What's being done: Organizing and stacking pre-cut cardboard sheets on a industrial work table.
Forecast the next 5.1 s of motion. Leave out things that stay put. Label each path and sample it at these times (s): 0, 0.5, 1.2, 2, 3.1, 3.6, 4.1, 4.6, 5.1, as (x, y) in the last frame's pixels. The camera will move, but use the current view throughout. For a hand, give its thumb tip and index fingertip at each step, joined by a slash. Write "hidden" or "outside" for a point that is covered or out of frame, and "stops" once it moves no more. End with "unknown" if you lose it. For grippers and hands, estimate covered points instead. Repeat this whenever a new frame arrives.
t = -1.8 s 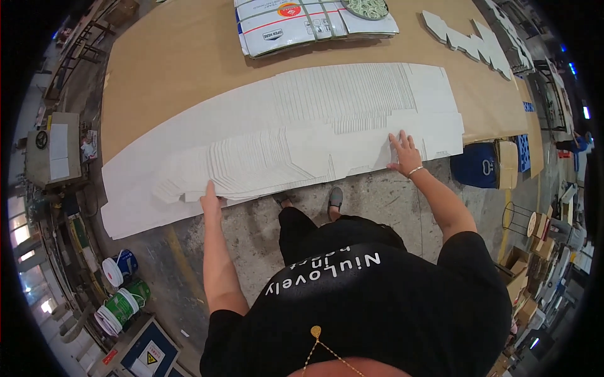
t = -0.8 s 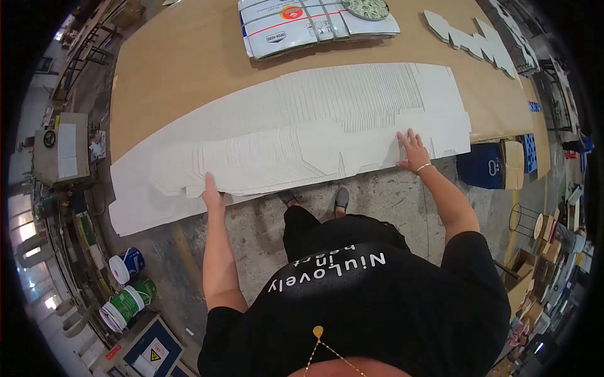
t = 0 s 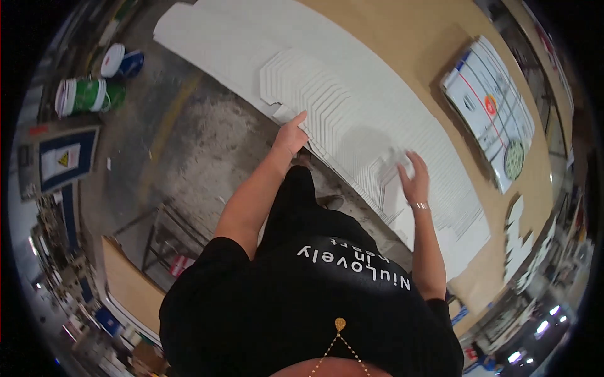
fanned stack of white die-cut cardboard sheets: (349, 146) (329, 128) (356, 154) (348, 140) (333, 128) (334, 127) (335, 130) stops
left hand: (305, 112)/(311, 107) (284, 105)/(290, 106) (316, 139)/(314, 137) (303, 116)/(313, 110) (279, 106)/(282, 113) (276, 103)/(281, 110) (276, 101)/(279, 110) (280, 103)/(280, 110) (281, 103)/(281, 112)
right hand: (401, 168)/(410, 155) (320, 79)/(325, 74) (385, 201)/(396, 185) (343, 96)/(356, 77) (324, 80)/(332, 83) (323, 81)/(335, 84) (325, 81)/(335, 85) (327, 86)/(337, 88) (327, 87)/(335, 83)

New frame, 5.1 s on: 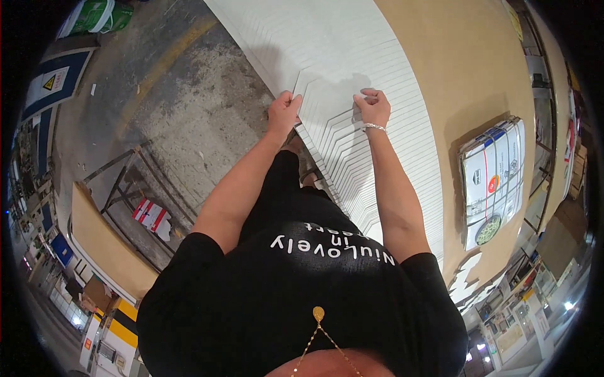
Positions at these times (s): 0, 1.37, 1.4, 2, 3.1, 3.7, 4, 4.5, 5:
fanned stack of white die-cut cardboard sheets: (345, 149) (356, 181) (355, 182) (355, 185) (358, 191) stops
left hand: (300, 97)/(296, 107) (322, 165)/(318, 146) (324, 161)/(323, 142) (326, 152)/(334, 132) (331, 173)/(345, 152) (332, 170)/(348, 153) (334, 175)/(350, 155) (335, 180)/(353, 161) (334, 180)/(355, 163)
right hand: (354, 97)/(363, 95) (379, 154)/(386, 150) (378, 154)/(385, 151) (378, 147)/(381, 150) (378, 165)/(385, 172) (378, 168)/(385, 175) (377, 168)/(384, 172) (378, 173)/(387, 178) (380, 175)/(389, 176)

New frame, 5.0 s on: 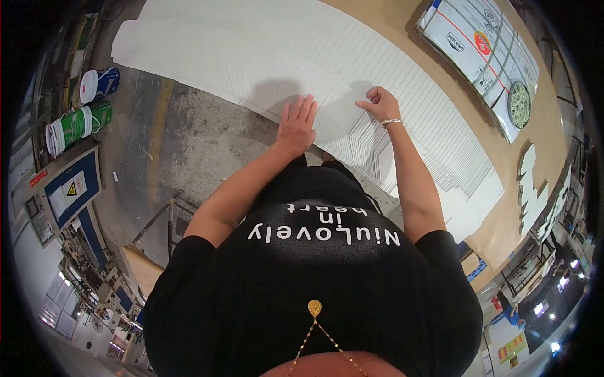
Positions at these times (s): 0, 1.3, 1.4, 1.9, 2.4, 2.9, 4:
fanned stack of white die-cut cardboard sheets: (346, 132) (383, 150) (381, 152) (407, 170) (443, 201) (420, 186) (417, 179)
left hand: (313, 131)/(317, 104) (346, 152)/(352, 147) (349, 156)/(355, 150) (366, 153)/(363, 144) (420, 187)/(415, 171) (399, 169)/(390, 155) (380, 155)/(371, 143)
right hand: (359, 103)/(370, 99) (412, 141)/(412, 133) (415, 147)/(418, 136) (437, 207)/(454, 199) (438, 206)/(457, 198) (439, 210)/(457, 203) (441, 212)/(459, 205)

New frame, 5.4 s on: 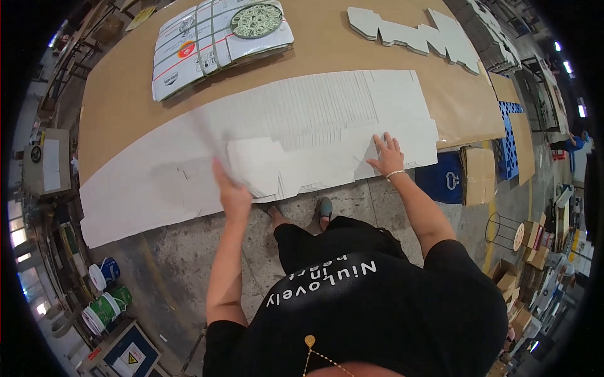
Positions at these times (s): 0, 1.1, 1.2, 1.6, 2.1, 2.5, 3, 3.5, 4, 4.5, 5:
fanned stack of white die-cut cardboard sheets: (288, 165) (279, 169) (292, 166) (287, 167) (287, 165) (259, 168) (227, 185) (215, 191) stops
left hand: (233, 185)/(212, 168) (213, 191)/(203, 184) (226, 186)/(208, 169) (212, 190)/(209, 187) (211, 187)/(208, 183) (220, 188)/(220, 183) (192, 216)/(199, 211) (190, 215)/(196, 210) (188, 209)/(169, 205) stops
right hand: (367, 161)/(372, 135) (375, 158)/(378, 132) (378, 159)/(382, 133) (380, 157)/(384, 130) (384, 157)/(388, 130) (375, 146)/(378, 127) (187, 162)/(183, 154) (183, 173)/(180, 164) (185, 169)/(192, 161) (185, 169)/(193, 161) (188, 165)/(195, 159)

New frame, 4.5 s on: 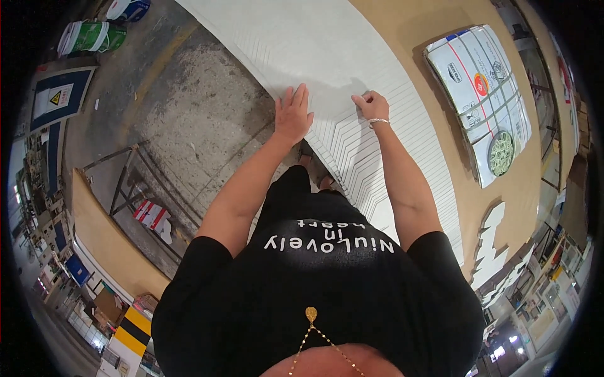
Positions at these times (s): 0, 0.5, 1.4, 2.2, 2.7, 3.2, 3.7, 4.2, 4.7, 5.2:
fanned stack of white die-cut cardboard sheets: (344, 143) (344, 147) (361, 174) (338, 144) (363, 178) (365, 190) (368, 188) (369, 190) stops
left hand: (311, 115)/(306, 89) (310, 115)/(310, 89) (332, 161)/(330, 145) (291, 111)/(295, 111) (331, 166)/(335, 170) (337, 171)/(336, 174) (337, 175)/(334, 159) (337, 177)/(347, 155) (338, 176)/(347, 153) (339, 178)/(352, 158)
right hand: (353, 98)/(363, 104) (360, 100)/(367, 106) (383, 145)/(386, 145) (345, 91)/(348, 82) (387, 142)/(391, 135) (380, 162)/(387, 152) (386, 165)/(393, 164) (386, 162)/(391, 166) (385, 160)/(390, 164) (385, 167)/(395, 174)

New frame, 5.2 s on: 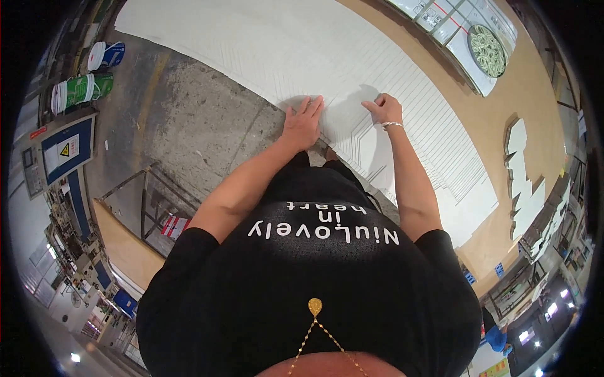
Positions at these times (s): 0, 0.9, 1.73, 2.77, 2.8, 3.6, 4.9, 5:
fanned stack of white die-cut cardboard sheets: (355, 136) (357, 136) (374, 143) (421, 168) (425, 172) (368, 146) stops
left hand: (316, 127)/(321, 103) (318, 128)/(326, 104) (316, 128)/(329, 109) stops
right hand: (364, 104)/(379, 109) (365, 104)/(378, 104) (375, 115)/(387, 115) (438, 143)/(450, 149) (443, 150)/(455, 156) (372, 114)/(386, 115) stops

